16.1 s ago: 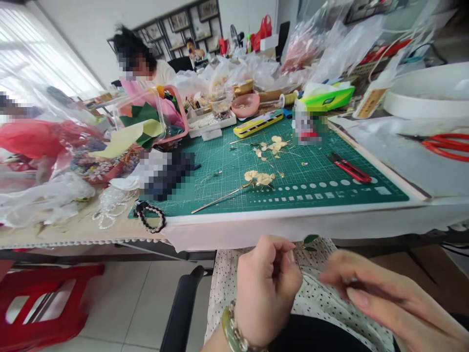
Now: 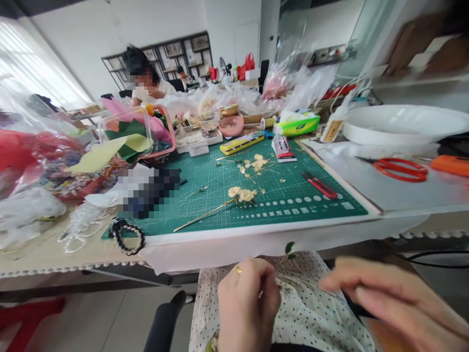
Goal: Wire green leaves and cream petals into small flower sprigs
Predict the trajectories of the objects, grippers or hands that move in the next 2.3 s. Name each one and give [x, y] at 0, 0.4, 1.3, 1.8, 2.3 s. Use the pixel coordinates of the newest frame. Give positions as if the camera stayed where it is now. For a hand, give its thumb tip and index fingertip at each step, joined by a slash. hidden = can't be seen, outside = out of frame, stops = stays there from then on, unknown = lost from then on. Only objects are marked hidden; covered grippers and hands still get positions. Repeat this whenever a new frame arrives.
green leaf sprig on wire: [289, 251] [278, 248] [329, 284] [290, 248] hidden
red thread snips: [321, 186] [316, 208] [299, 283] hidden hidden
left hand: [259, 274]/[272, 282] [249, 257]/[254, 267] [283, 263]/[283, 280] [255, 247]/[259, 260] [259, 257]/[253, 237]

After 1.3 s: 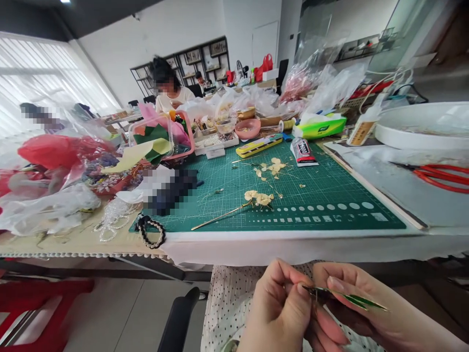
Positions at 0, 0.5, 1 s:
green leaf sprig on wire: [356, 301] [311, 258] hidden
left hand: [305, 273]/[302, 290] [273, 253]/[277, 267] [277, 264]/[270, 242]
right hand: [315, 277]/[329, 312] [357, 194]/[356, 195] [335, 190]/[331, 195]

